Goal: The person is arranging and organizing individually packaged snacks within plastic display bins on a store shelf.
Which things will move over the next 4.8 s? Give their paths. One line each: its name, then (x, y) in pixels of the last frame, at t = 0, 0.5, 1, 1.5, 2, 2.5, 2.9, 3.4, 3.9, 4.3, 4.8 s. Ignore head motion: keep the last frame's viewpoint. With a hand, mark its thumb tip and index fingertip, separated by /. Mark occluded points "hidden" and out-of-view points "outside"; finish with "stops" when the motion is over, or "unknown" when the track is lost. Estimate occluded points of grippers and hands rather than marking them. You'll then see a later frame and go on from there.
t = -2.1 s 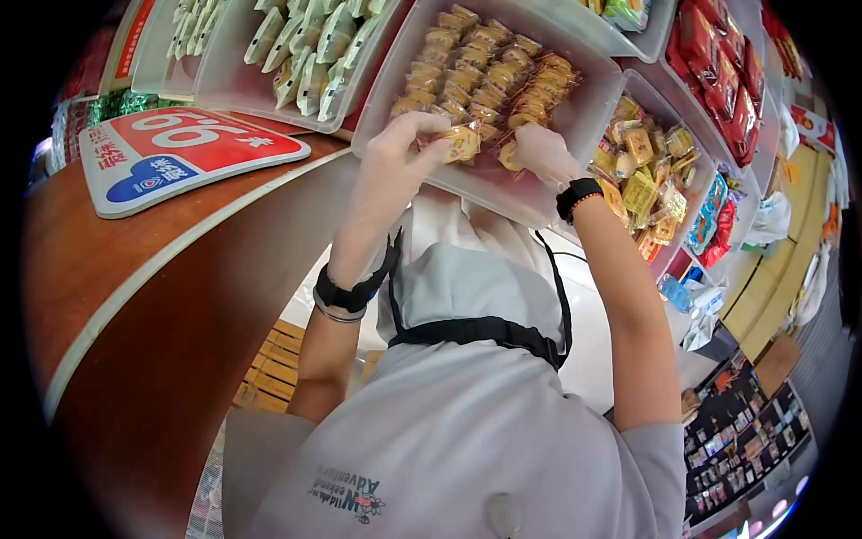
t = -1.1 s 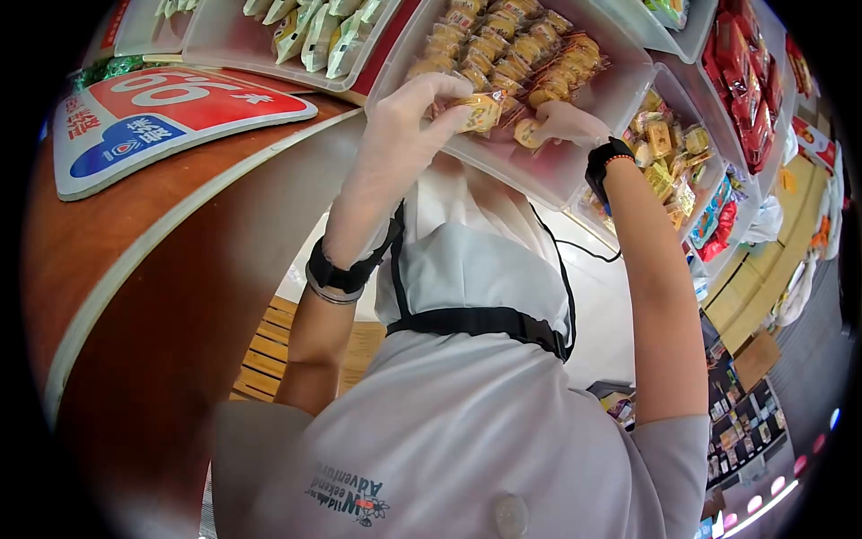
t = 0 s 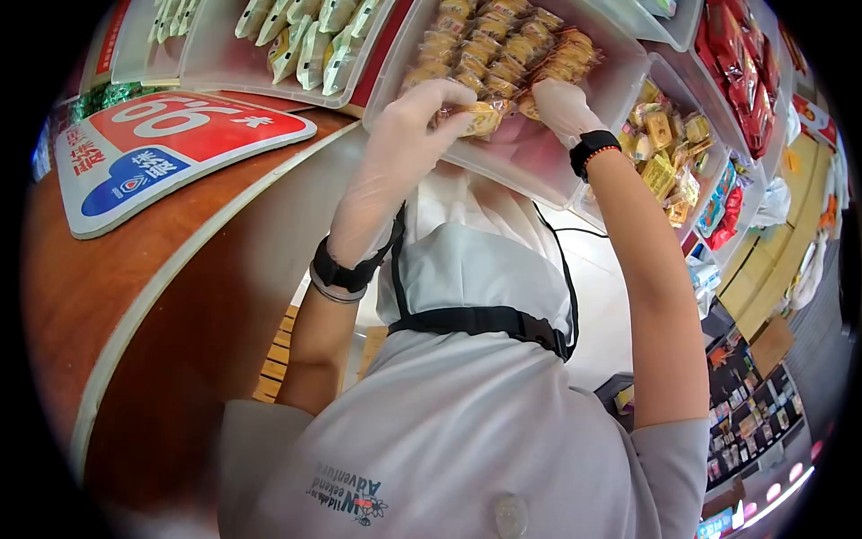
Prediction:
yellow wrapped pastry: (482, 119) (548, 104) (534, 104) (525, 108) (537, 119) (537, 119) (537, 119) hidden hidden hidden hidden
round cake with green-orange label: hidden hidden hidden hidden hidden (703, 156) (722, 184) (664, 191) (652, 191) (653, 195) (663, 198)
round cake with white-red label: hidden hidden hidden hidden hidden hidden hidden hidden hidden (702, 188) (704, 215)
left hand: (465, 111)/(465, 92) (544, 113)/(549, 98) (494, 95)/(493, 82) (485, 100)/(485, 90) (490, 102)/(490, 91) (530, 123)/(527, 111) (620, 140)/(625, 117) (664, 183)/(664, 161) (656, 178)/(659, 158) (658, 180)/(661, 160) (662, 188)/(679, 172)
right hand: (548, 102)/(548, 98) (536, 113)/(532, 101) (554, 109)/(553, 108) (525, 105)/(529, 107) (663, 116)/(661, 120) (701, 156)/(706, 163) (727, 194)/(721, 178) (693, 208)/(684, 193) (687, 184)/(700, 164) (692, 182)/(714, 175) (711, 220)/(724, 193)

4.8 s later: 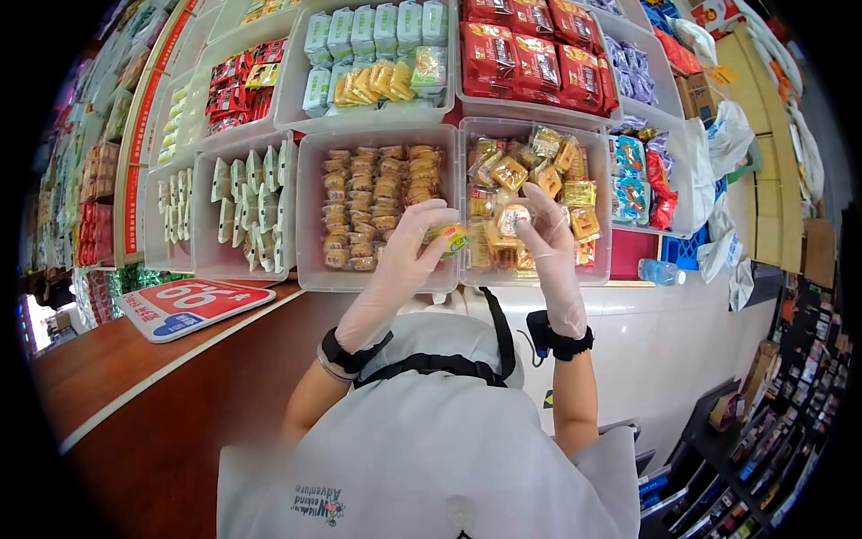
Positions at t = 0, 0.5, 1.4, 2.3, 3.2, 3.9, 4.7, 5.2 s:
round cake with green-orange label: (450, 239) (450, 242) (436, 234) (435, 242) (402, 224) (403, 223) (431, 244) (436, 247)
round cake with white-red label: (512, 220) (475, 232) (465, 234) (456, 251) (425, 224) (426, 226) (444, 247) hidden
round cake with white-red label: hidden hidden hidden hidden (558, 214) (567, 206) (466, 248) (462, 256)
left hand: (444, 233)/(450, 211) (442, 230)/(445, 216) (444, 245)/(444, 212) (457, 240)/(457, 228) (417, 215)/(421, 204) (421, 214)/(423, 203) (436, 228)/(449, 218) (455, 248)/(454, 237)
right hand: (519, 218)/(525, 185) (483, 234)/(484, 208) (467, 233)/(469, 196) (463, 229)/(455, 208) (553, 210)/(564, 204) (553, 219)/(569, 191) (475, 239)/(467, 210) (463, 236)/(463, 209)

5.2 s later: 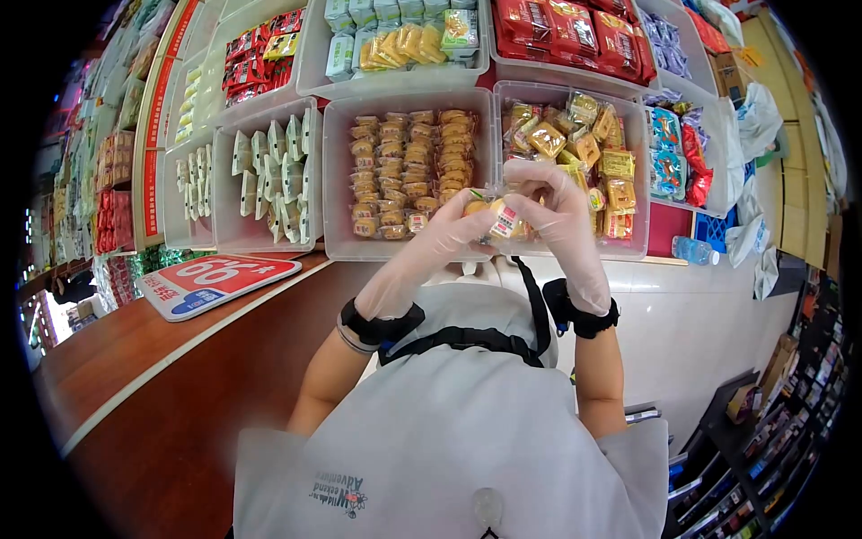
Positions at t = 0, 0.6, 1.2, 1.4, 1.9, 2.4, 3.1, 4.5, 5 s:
round cake with green-orange label: (475, 212) (470, 215) hidden hidden hidden hidden (448, 211) (348, 221) (322, 228)
round cake with white-red label: hidden hidden hidden hidden hidden hidden hidden (368, 208) (354, 225)
round cake with white-red label: (504, 221) (494, 221) (477, 202) (457, 196) (439, 193) (445, 191) (469, 211) hidden (360, 229)
round cake with green-orange label: hidden hidden (607, 198) (607, 198) (593, 197) (612, 194) (497, 209) (368, 248) (347, 254)
left hand: (497, 212)/(493, 202) (492, 212)/(488, 198) (470, 193)/(472, 182) (450, 182)/(452, 171) (436, 186)/(439, 171) (445, 182)/(443, 167) (471, 216)/(471, 189) (368, 262)/(371, 182) (337, 267)/(341, 189)
right hand: (507, 199)/(506, 170) (586, 168)/(557, 170) (652, 179)/(629, 170) (675, 183)/(656, 174) (584, 198)/(599, 188) (608, 193)/(618, 177) (493, 185)/(485, 167) (386, 247)/(375, 225) (366, 246)/(358, 194)

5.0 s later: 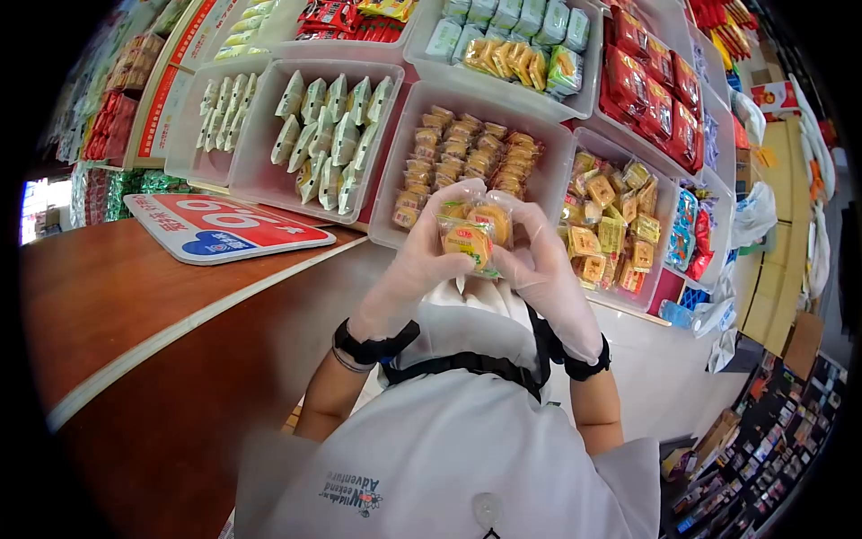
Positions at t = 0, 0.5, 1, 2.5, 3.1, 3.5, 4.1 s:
round cake with green-orange label: (454, 212) (424, 202) (410, 194) hidden hidden hidden hidden
round cake with white-red label: (488, 220) (463, 198) (483, 188) (462, 211) (484, 150) (433, 119) (432, 123)
round cake with white-red label: (493, 226) (461, 208) (465, 216) (455, 227) (483, 163) (436, 125) (428, 131)
round cake with green-orange label: (466, 247) (431, 228) (419, 209) (405, 211) (398, 204) (396, 215) (386, 210)
left hand: (481, 259)/(472, 178) (446, 228)/(441, 176) (432, 202)/(430, 184) (430, 217)/(429, 200) (421, 208)/(418, 179) (414, 215)/(413, 193) (403, 207)/(401, 188)
right hand: (487, 244)/(498, 191) (452, 230)/(470, 163) (479, 203)/(505, 152) (432, 254)/(453, 169) (469, 162)/(474, 117) (428, 126)/(428, 103) (427, 121)/(425, 104)

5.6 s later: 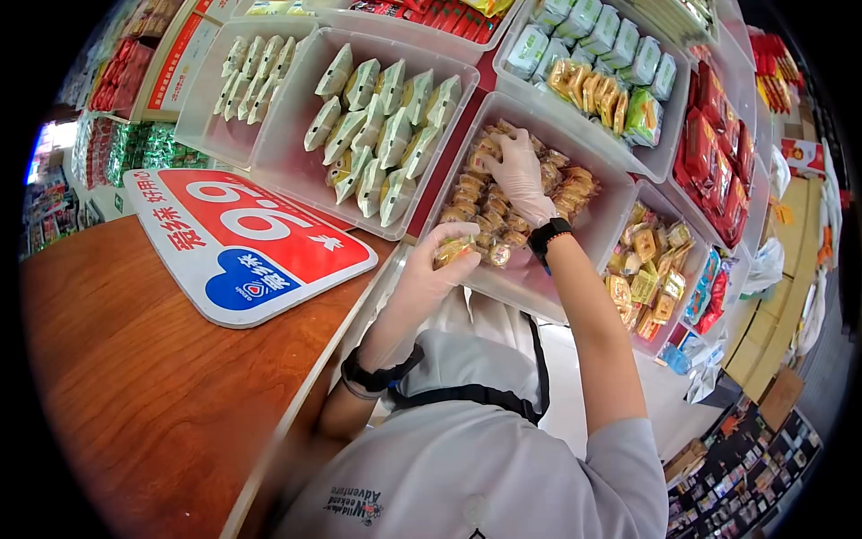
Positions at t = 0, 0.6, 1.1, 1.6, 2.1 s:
round cake with green-orange label: hidden hidden hidden (562, 271) (642, 323)
round cake with green-orange label: (454, 251) (459, 238) (483, 239) (587, 272) (649, 329)
left hand: (477, 252)/(476, 228) (460, 237)/(458, 207) (480, 233)/(482, 209) (566, 248)/(576, 241) (658, 313)/(652, 303)
right hand: (485, 153)/(499, 132) (510, 138)/(513, 134) (494, 263)/(508, 229) (586, 282)/(592, 266) (652, 332)/(656, 312)

